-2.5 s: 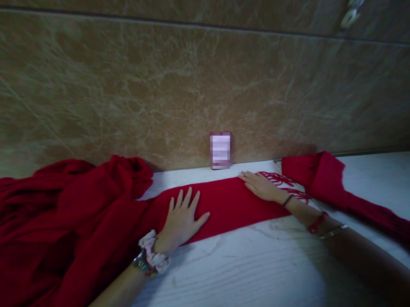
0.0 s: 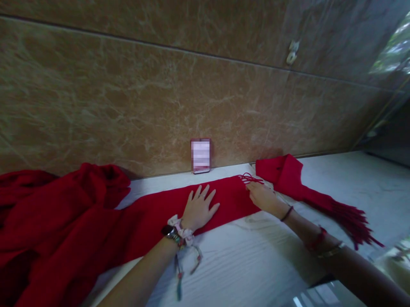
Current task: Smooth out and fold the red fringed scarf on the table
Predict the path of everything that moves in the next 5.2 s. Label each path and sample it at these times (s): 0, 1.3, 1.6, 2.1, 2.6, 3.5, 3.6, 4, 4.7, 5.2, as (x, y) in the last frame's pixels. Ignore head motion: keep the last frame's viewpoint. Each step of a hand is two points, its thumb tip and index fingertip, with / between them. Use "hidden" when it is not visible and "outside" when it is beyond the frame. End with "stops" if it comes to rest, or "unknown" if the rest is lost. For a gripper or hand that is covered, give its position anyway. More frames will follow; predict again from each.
red fringed scarf: (183, 209) (177, 212) (176, 213) (175, 213) (175, 213) (173, 214) (169, 215) (168, 219) (165, 223) (163, 223)
right hand: (251, 192)/(247, 191) (262, 188)/(259, 188) (265, 195)/(262, 195) (255, 190)/(251, 187) (250, 176)/(248, 176) (224, 190)/(218, 182) (224, 192)/(218, 184) (226, 192)/(220, 185) (217, 205)/(209, 196) (213, 197)/(206, 192)

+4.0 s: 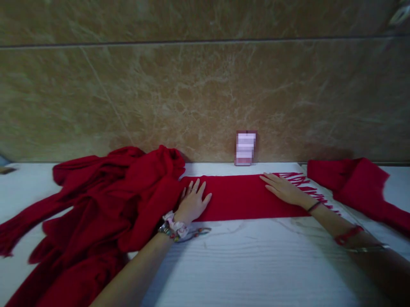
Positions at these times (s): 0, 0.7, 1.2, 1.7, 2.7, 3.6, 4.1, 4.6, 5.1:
red fringed scarf: (211, 198) (210, 200) (208, 200) (200, 200) (194, 193) (200, 198) (202, 197) (208, 203) (203, 190)
left hand: (209, 195)/(205, 184) (206, 185)/(208, 177) (207, 182)/(209, 180) (202, 180)/(201, 181) (188, 163)/(185, 166) (216, 177)/(216, 175) (215, 183)/(215, 179) (229, 194)/(228, 185) (202, 176)/(196, 170)
right hand: (267, 187)/(260, 178) (257, 196)/(249, 187) (254, 188)/(247, 182) (220, 178)/(220, 179) (234, 174)/(235, 177) (235, 172)/(227, 170) (246, 171)/(240, 174) (253, 171)/(245, 174) (258, 164)/(254, 168)

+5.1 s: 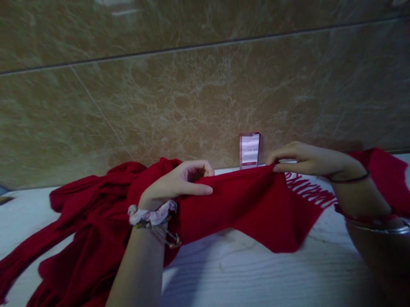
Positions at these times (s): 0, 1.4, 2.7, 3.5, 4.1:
red fringed scarf: (215, 207) (219, 215) (219, 213) stops
left hand: (213, 191)/(205, 184) (235, 191)/(233, 174) (223, 187)/(223, 185) (220, 183)/(222, 187) (218, 184)/(223, 191)
right hand: (273, 170)/(268, 174) (263, 161)/(265, 167) (235, 189)/(232, 186) (243, 172)/(245, 178) (238, 180)/(240, 183)

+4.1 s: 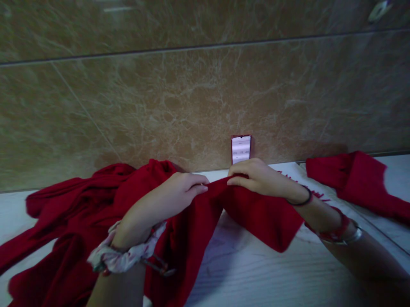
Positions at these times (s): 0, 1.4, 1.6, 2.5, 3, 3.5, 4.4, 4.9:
red fringed scarf: (205, 215) (204, 221) (205, 223) (199, 210) (222, 198) (216, 197) (196, 225) (171, 244)
left hand: (206, 188)/(211, 194) (205, 192)/(205, 200) (213, 197)/(211, 196) (176, 175)/(176, 182) (210, 181)/(210, 185) (227, 229)/(225, 205) (105, 247)/(99, 217) outside
right hand: (226, 183)/(228, 186) (227, 185)/(232, 187) (225, 184)/(231, 188) (254, 190)/(257, 193) (274, 176)/(272, 177) (266, 200)/(255, 189) (288, 214)/(272, 200) (226, 242)/(210, 227)

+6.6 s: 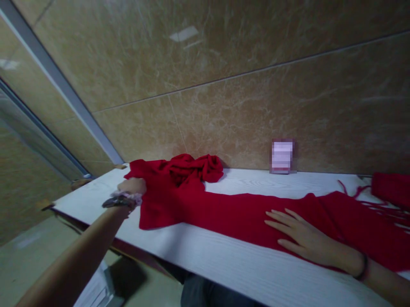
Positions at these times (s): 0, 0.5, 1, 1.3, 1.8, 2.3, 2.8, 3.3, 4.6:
red fringed scarf: (221, 213) (231, 215) (236, 213) (239, 214) (247, 215) stops
right hand: (280, 243)/(264, 224) (305, 203)/(299, 189) (332, 212)/(325, 199) (330, 212)/(323, 199) (323, 221)/(314, 206) (321, 219)/(311, 208) (323, 218)/(313, 207) (327, 218)/(320, 203) (337, 215)/(327, 204)

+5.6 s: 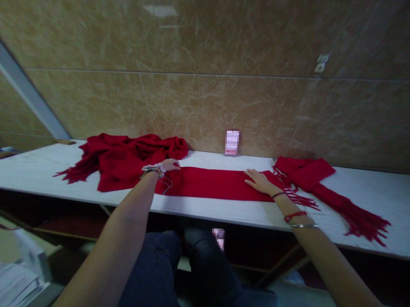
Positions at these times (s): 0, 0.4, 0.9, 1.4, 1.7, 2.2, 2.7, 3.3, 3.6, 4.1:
red fringed scarf: (200, 182) (198, 182) (193, 185) (190, 183) stops
right hand: (246, 180)/(244, 172) (243, 178)/(240, 174) (199, 172)/(196, 166) (198, 170)/(195, 167) (199, 170)/(197, 167) (200, 169)/(198, 170) stops

